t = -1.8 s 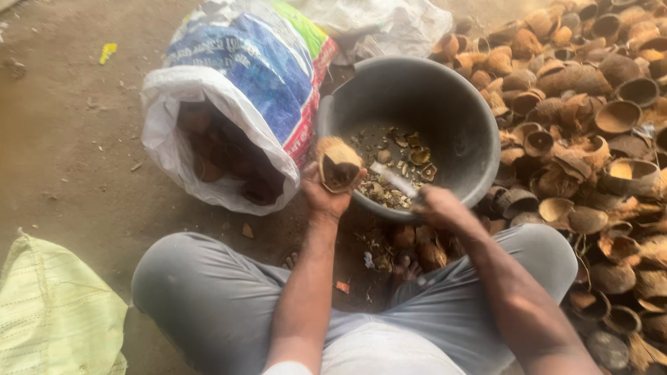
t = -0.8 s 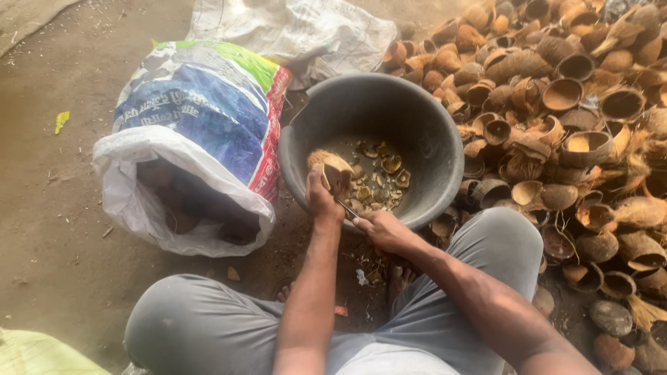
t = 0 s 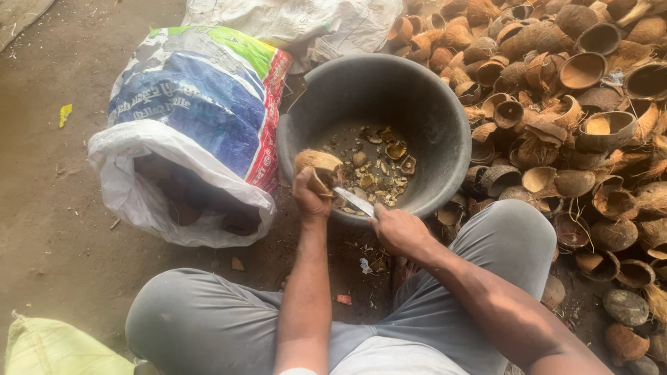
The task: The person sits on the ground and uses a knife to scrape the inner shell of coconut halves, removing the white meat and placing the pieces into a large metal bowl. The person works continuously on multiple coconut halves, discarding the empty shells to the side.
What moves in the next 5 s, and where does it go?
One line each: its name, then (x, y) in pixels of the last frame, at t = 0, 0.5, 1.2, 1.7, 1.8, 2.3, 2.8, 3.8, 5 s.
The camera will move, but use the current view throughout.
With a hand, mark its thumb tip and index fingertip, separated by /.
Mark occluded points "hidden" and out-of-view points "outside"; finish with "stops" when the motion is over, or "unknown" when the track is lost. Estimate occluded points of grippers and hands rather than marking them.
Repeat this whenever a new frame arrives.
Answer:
knife with dark handle: (369, 209) (364, 199) (354, 215) (354, 220) (358, 221) (359, 211) (357, 217) stops
hairy brown coconut shell half: (319, 172) (323, 170) (328, 170) (315, 171) (321, 174) (302, 173) (318, 174) (328, 179) (322, 175)
left hand: (311, 165)/(313, 156) (305, 166)/(318, 161) (319, 164)/(291, 151) (299, 162)/(312, 152) (304, 167)/(317, 155) (278, 171)/(288, 155) (291, 162)/(312, 153) (305, 160)/(325, 155) (300, 163)/(309, 157)
right hand: (371, 214)/(381, 218) (363, 206)/(369, 206) (355, 214)/(350, 224) (353, 218)/(354, 232) (355, 218)/(350, 229) (362, 213)/(350, 222) (359, 216)/(356, 229) (359, 216)/(365, 232) (360, 217)/(359, 229)

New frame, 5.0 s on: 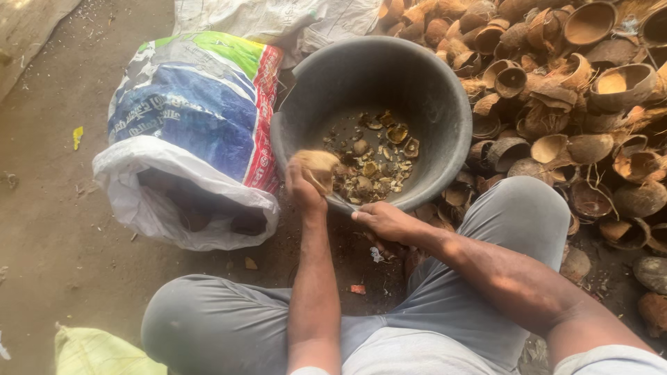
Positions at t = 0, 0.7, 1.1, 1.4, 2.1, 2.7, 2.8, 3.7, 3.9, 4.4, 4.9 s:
knife with dark handle: (352, 210) (380, 188) (399, 188) (487, 168) (427, 133) (435, 186) (426, 196) (393, 203) (384, 211) (369, 215) (365, 209)
hairy brown coconut shell half: (316, 171) (321, 177) (373, 183) (487, 109) hidden hidden hidden hidden hidden hidden hidden
small round dried coconut kernel cup: hidden hidden (331, 164) (331, 164) (331, 164) (254, 84) (237, 107) (307, 183) (303, 198) (296, 200) (281, 200)
left hand: (292, 161)/(302, 153) (292, 166)/(310, 156) (351, 166)/(367, 161) (330, 167)/(334, 165) (356, 139)/(345, 131) (290, 95)/(316, 89) (289, 110)/(318, 100) (338, 143)/(350, 145) (335, 155)/(353, 153) (331, 151)/(333, 150) (303, 154)/(314, 152)
right hand: (356, 210)/(358, 222) (366, 193)/(371, 192) (379, 188)/(385, 184) (486, 150)/(493, 140) (412, 154)/(417, 140) (431, 228)/(446, 195) (424, 227)/(435, 195) (403, 219)/(397, 199) (386, 221)/(385, 201) (368, 221)/(363, 204) (373, 217)/(365, 205)

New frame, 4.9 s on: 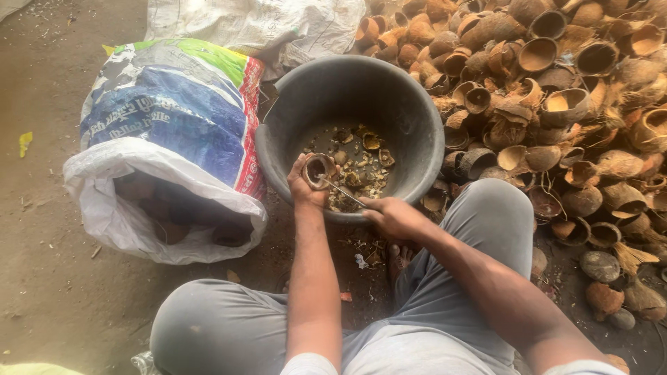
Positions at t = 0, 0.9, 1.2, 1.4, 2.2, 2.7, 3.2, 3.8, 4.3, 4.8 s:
knife with dark handle: (361, 204) (359, 209) (345, 211) (358, 209) (361, 214) (357, 219) (358, 219) (357, 218) (356, 219) (366, 221)
small round dried coconut kernel cup: (318, 171) (340, 158) (327, 158) (330, 153) (348, 150) (344, 145) (344, 144) (342, 143) (341, 142) (347, 146)
left hand: (300, 154)/(310, 152) (322, 158)/(330, 157) (301, 161)/(307, 160) (296, 160)/(305, 155) (303, 166)/(317, 156) (305, 165)/(317, 155) (307, 165)/(317, 155) (307, 165)/(318, 154) (306, 165)/(318, 154) (332, 165)/(340, 165)
right hand: (369, 211)/(360, 202) (360, 215)/(354, 200) (349, 209)/(341, 205) (356, 214)/(350, 201) (365, 216)/(350, 206) (359, 219)/(346, 221) (359, 216)/(348, 223) (358, 216)/(347, 223) (358, 219)/(346, 226) (365, 214)/(354, 222)

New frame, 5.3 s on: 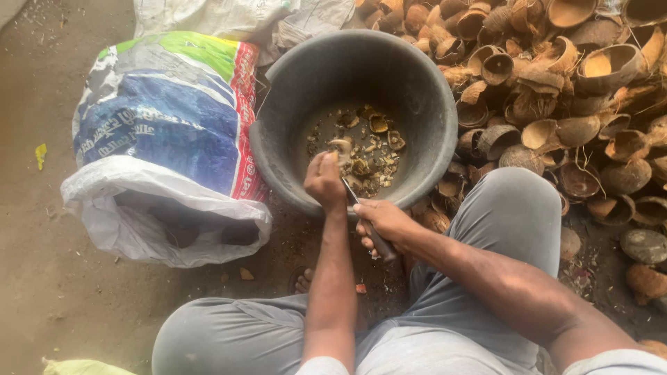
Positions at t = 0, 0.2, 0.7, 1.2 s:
knife with dark handle: (364, 217) (365, 207) (358, 208) (357, 198)
small round dried coconut kernel cup: (338, 153) (317, 156) (317, 162) (324, 161)
left hand: (327, 158)/(330, 153) (307, 154)/(310, 145) (306, 154)/(312, 150) (309, 149)/(317, 150)
right hand: (356, 206)/(346, 205) (361, 205)/(353, 201) (361, 212)/(356, 191) (360, 205)/(358, 187)

